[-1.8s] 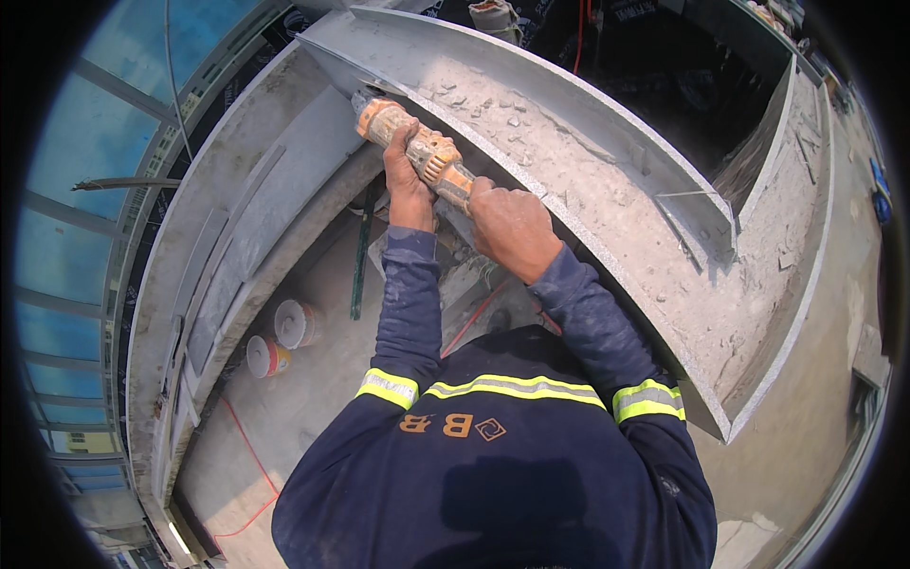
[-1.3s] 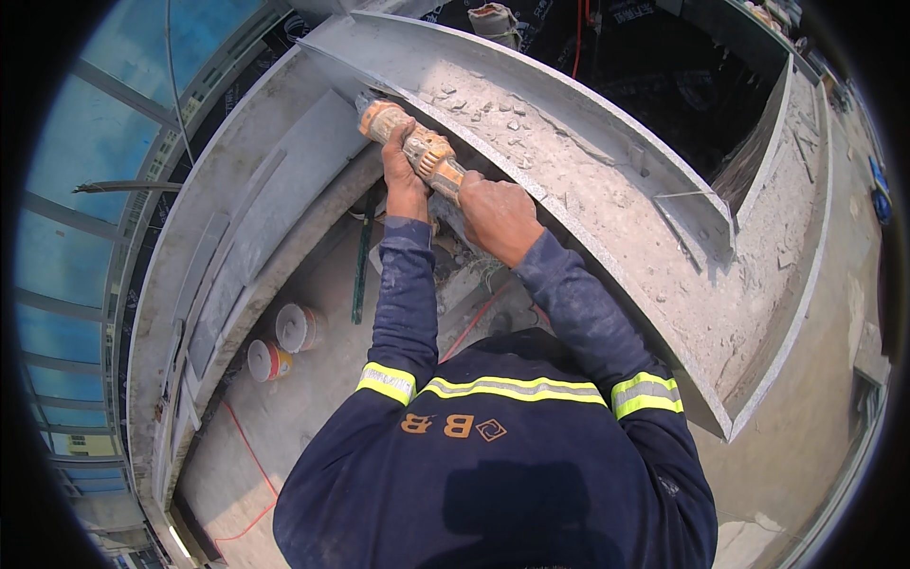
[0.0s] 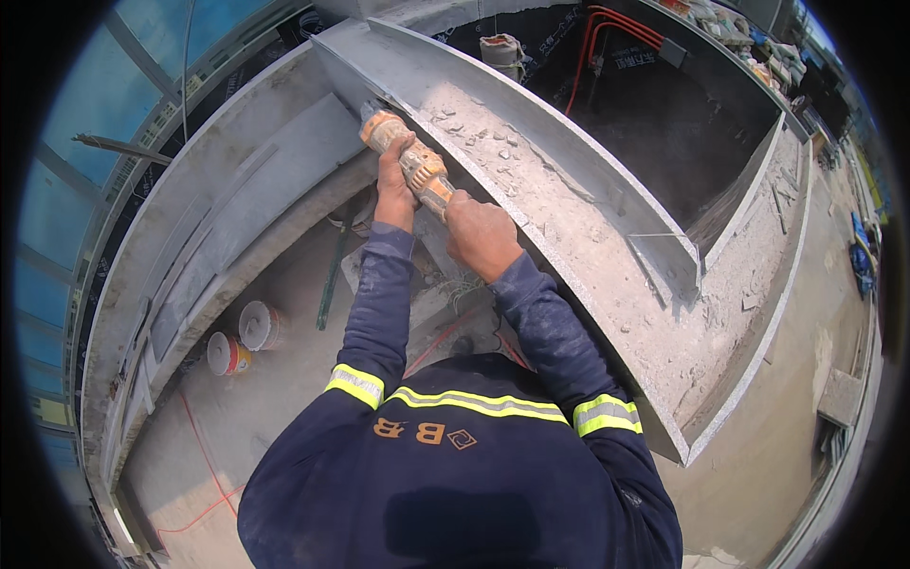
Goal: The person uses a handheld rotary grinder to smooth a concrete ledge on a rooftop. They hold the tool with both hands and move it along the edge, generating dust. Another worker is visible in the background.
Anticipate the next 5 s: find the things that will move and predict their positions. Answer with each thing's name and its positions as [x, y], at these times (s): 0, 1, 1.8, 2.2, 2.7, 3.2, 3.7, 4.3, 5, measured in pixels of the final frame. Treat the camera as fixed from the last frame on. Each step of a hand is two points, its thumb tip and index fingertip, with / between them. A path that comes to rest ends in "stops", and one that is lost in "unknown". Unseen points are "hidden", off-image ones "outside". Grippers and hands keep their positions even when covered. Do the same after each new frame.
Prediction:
right hand: [458, 231]/[465, 213] [478, 241]/[483, 231] [462, 237]/[477, 219] [453, 247]/[481, 229] [449, 236]/[475, 220] [455, 245]/[480, 230] [456, 243]/[477, 227] [458, 248]/[481, 232] [453, 241]/[476, 226]

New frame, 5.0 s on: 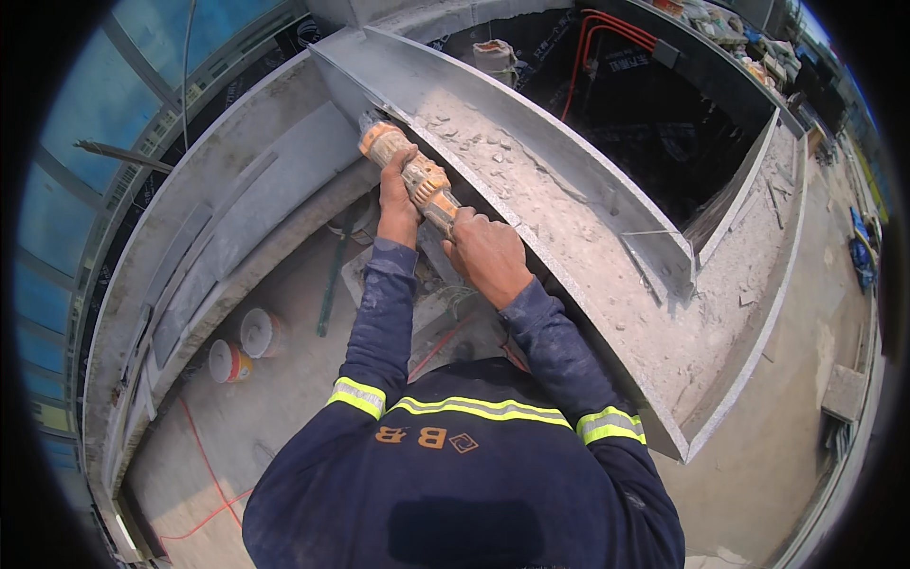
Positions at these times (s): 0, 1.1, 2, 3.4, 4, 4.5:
right hand: [449, 245]/[471, 230] [446, 242]/[468, 228] [453, 248]/[472, 234] [450, 245]/[471, 230] [464, 262]/[483, 247] [457, 255]/[478, 240]

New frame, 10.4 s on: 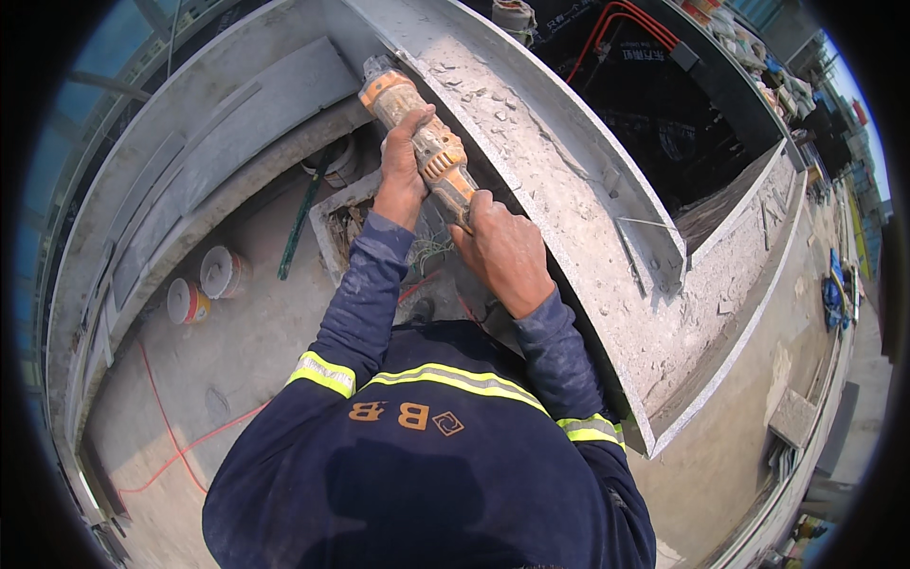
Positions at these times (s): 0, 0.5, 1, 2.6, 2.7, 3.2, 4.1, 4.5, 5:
right hand: [456, 233]/[484, 216] [447, 210]/[475, 196] [458, 233]/[483, 217] [463, 244]/[487, 234] [464, 245]/[488, 234] [458, 228]/[480, 216] [451, 221]/[478, 208] [458, 233]/[485, 216] [460, 238]/[489, 221]

